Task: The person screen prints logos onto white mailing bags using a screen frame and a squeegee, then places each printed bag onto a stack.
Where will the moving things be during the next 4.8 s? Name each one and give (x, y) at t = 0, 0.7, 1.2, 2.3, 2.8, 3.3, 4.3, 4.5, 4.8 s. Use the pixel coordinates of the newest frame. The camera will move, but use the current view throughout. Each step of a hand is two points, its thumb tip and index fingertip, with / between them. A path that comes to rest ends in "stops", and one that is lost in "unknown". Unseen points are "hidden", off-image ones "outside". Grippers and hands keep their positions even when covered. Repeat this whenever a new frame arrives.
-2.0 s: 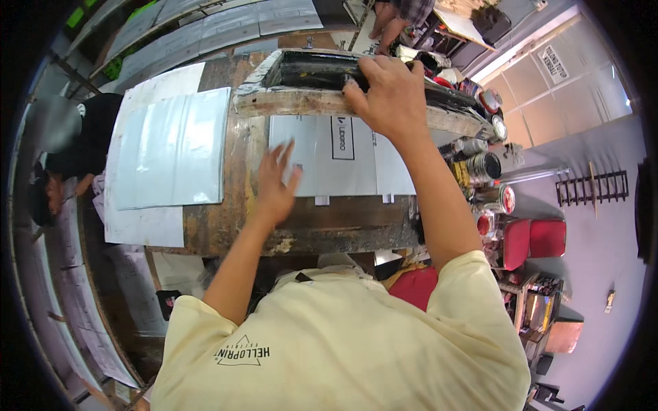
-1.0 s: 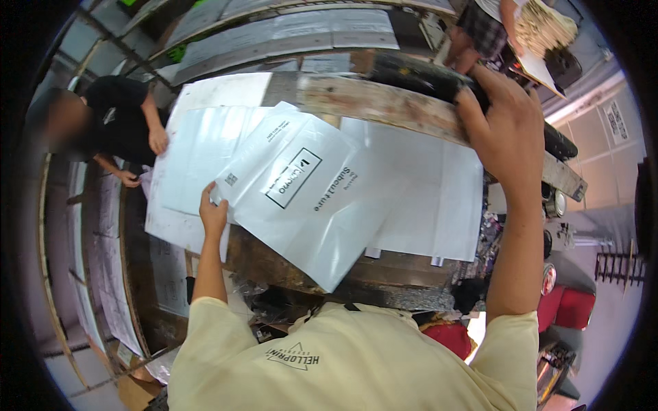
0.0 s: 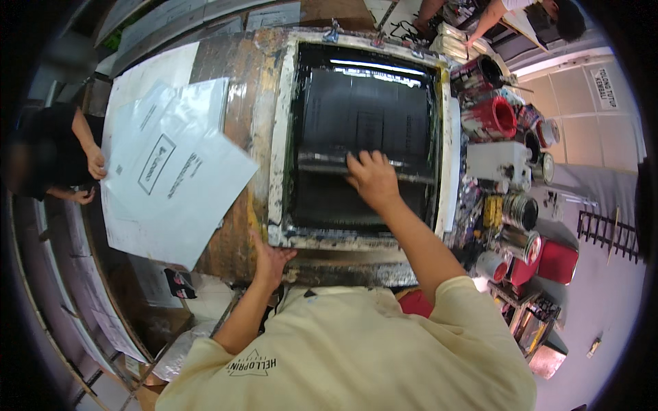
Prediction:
wooden screen printing frame: (362, 146) (361, 142) (400, 170) (404, 101) (413, 139) (367, 164) (364, 139) (366, 140) (375, 161)
ink-covered black squeegee: (366, 167) (372, 138) (426, 173) (463, 81) (442, 127) (380, 210) (377, 69) (372, 114) (376, 231)
white mailing bag: (370, 174) (370, 174) (370, 174) (368, 160) (230, 172) (159, 171) stops
left hand: (250, 230)/(281, 228) (240, 237)/(275, 231) (323, 237)/(293, 194) (290, 204)/(279, 187) (146, 168)/(134, 154) (218, 257)/(276, 222) (246, 238)/(280, 231) (246, 237)/(280, 230) (231, 242)/(282, 230)
right hand: (350, 179)/(350, 157) (353, 144)/(361, 129) (390, 178)/(421, 154) (428, 70)/(466, 68) (419, 131)/(451, 107) (367, 216)/(374, 188) (358, 71)/(364, 61) (355, 118)/(362, 106) (359, 234)/(371, 218)

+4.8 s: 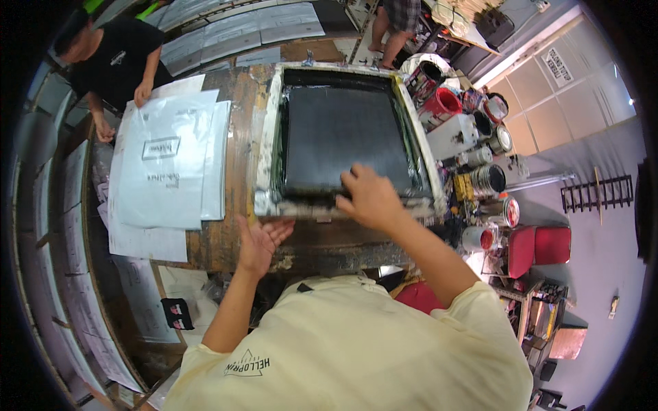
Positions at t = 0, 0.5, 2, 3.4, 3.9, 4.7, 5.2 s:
wooden screen printing frame: (344, 139) (346, 94) (339, 81) (338, 144) (339, 137) (338, 87) (333, 49)
ink-covered black squeegee: (355, 195) (371, 95) (369, 63) (340, 97) (350, 167) (368, 81) (359, 27)
white mailing bag: (340, 165) (340, 165) (202, 171) (190, 163) stops
white mailing bag: hidden hidden (333, 159) (333, 159) (333, 159) (333, 159) (344, 141)
left hand: (235, 214)/(278, 211) (319, 229)/(287, 201) (130, 159)/(113, 150) (250, 225)/(278, 229) (251, 220)/(282, 220) (321, 232)/(288, 204) (290, 180)/(284, 165)
right hand: (341, 199)/(349, 185) (350, 93)/(366, 79) (359, 65)/(368, 44) (329, 102)/(332, 96) (334, 176)/(340, 163) (345, 76)/(364, 67) (353, 29)/(363, 17)

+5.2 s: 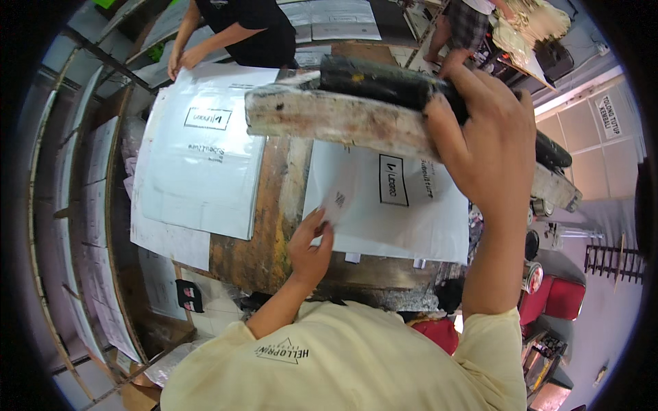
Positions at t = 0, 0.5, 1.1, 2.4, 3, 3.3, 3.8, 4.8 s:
wooden screen printing frame: (406, 118) (401, 131) (401, 154) (386, 187) (383, 180) (378, 180) (383, 185) (396, 157)
ink-covered black squeegee: (447, 95) (447, 113) (441, 156) (381, 251) (390, 166) (398, 133) (393, 252) (437, 171)
white mailing bag: (391, 195) (295, 199) (235, 195) (200, 204) stops
left hand: (326, 226)/(321, 209) (210, 206)/(197, 188) (161, 203)/(152, 188) (274, 242)/(307, 243) (274, 252)/(300, 257) (278, 249)/(305, 249) (275, 246)/(311, 245) (336, 279)/(330, 260)
right hand: (440, 99)/(454, 77) (439, 117)/(455, 98) (426, 159)/(448, 149) (365, 259)/(368, 244) (377, 173)/(378, 156) (384, 137)/(389, 129) (383, 259)/(388, 241) (431, 175)/(446, 153)

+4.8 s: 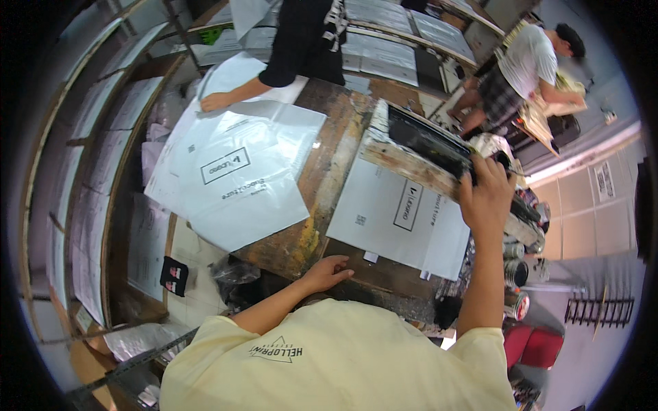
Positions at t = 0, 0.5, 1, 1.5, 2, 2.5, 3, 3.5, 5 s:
wooden screen printing frame: (442, 159) (439, 162) (428, 156) (422, 146) (426, 149) (433, 149) (440, 158) (458, 164) (458, 171)
ink-covered black squeegee: (468, 173) (469, 173) (466, 173) (464, 189) (460, 192) (466, 185) (470, 183) (472, 160) (473, 168)
white mailing bag: (239, 80) (239, 80) (239, 80) (239, 80) (238, 69) (267, 76) (323, 109) (325, 127) (323, 135)
left hand: (352, 273)/(346, 258) (338, 255)/(334, 242) (282, 195)/(275, 191) (215, 131)/(207, 123) (222, 99)/(222, 85) (305, 94)/(308, 92) (323, 163)/(324, 162) (332, 188)/(320, 172) (387, 226)/(385, 215)
right hand: (464, 174)/(474, 162) (465, 176)/(474, 162) (465, 182)/(473, 164) (467, 194)/(481, 183) (467, 192)/(484, 189) (459, 195)/(472, 173) (457, 187)/(470, 173) (463, 162)/(474, 158) (457, 162)/(470, 154)

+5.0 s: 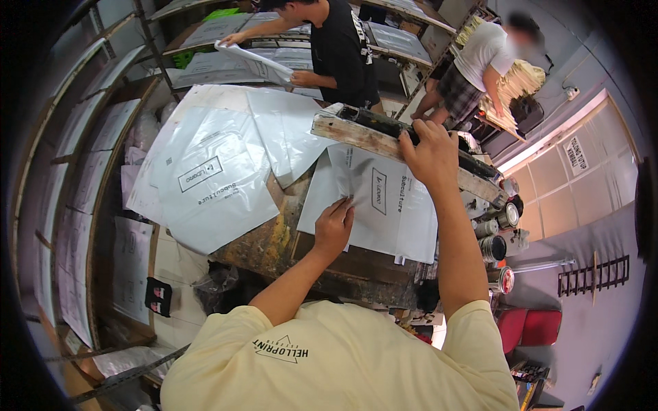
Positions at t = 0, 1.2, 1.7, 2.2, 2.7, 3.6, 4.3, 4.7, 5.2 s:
wooden screen printing frame: (406, 144) (399, 148) (399, 148) (400, 149) (401, 145) (394, 147) (379, 136) (391, 134) (407, 140)
white mailing bag: (375, 200) (353, 224) (353, 225) (350, 225) (354, 226) (312, 209) (207, 181) stops
white mailing bag: (288, 132) (288, 132) (288, 132) (288, 132) (288, 132) (288, 132) (288, 132) (287, 126) (307, 121)
left hand: (351, 211)/(349, 201) (281, 230)/(272, 215) (284, 238)/(273, 221) (283, 239)/(273, 223) (283, 240)/(274, 222) (227, 209)/(217, 186) (143, 160)/(133, 150) (285, 173)/(297, 169) (303, 169)/(309, 160)
right hand: (403, 135)/(415, 128) (400, 141)/(413, 136) (401, 142)/(414, 138) (401, 143)/(414, 137) (404, 146)/(417, 141) (411, 144)/(422, 132) (416, 154)/(426, 141) (413, 141)/(423, 132) (406, 128)/(420, 124)

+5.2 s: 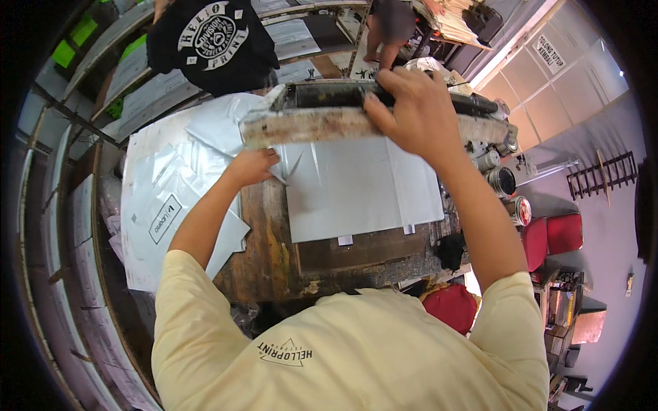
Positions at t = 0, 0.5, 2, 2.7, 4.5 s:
wooden screen printing frame: (375, 115) (379, 109) (375, 113) (369, 104) (352, 165)
ink-covered black squeegee: (396, 98) (396, 88) (397, 93) (391, 80) (359, 186)
white mailing bag: (247, 134) (319, 166) (326, 200) hidden hidden
left hand: (270, 175)/(272, 163) (394, 188)/(396, 174) (365, 207)/(344, 182) unknown
right hand: (368, 101)/(384, 87) (366, 91)/(383, 78) (367, 96)/(378, 79) (369, 78)/(389, 77) (345, 200)/(342, 181)

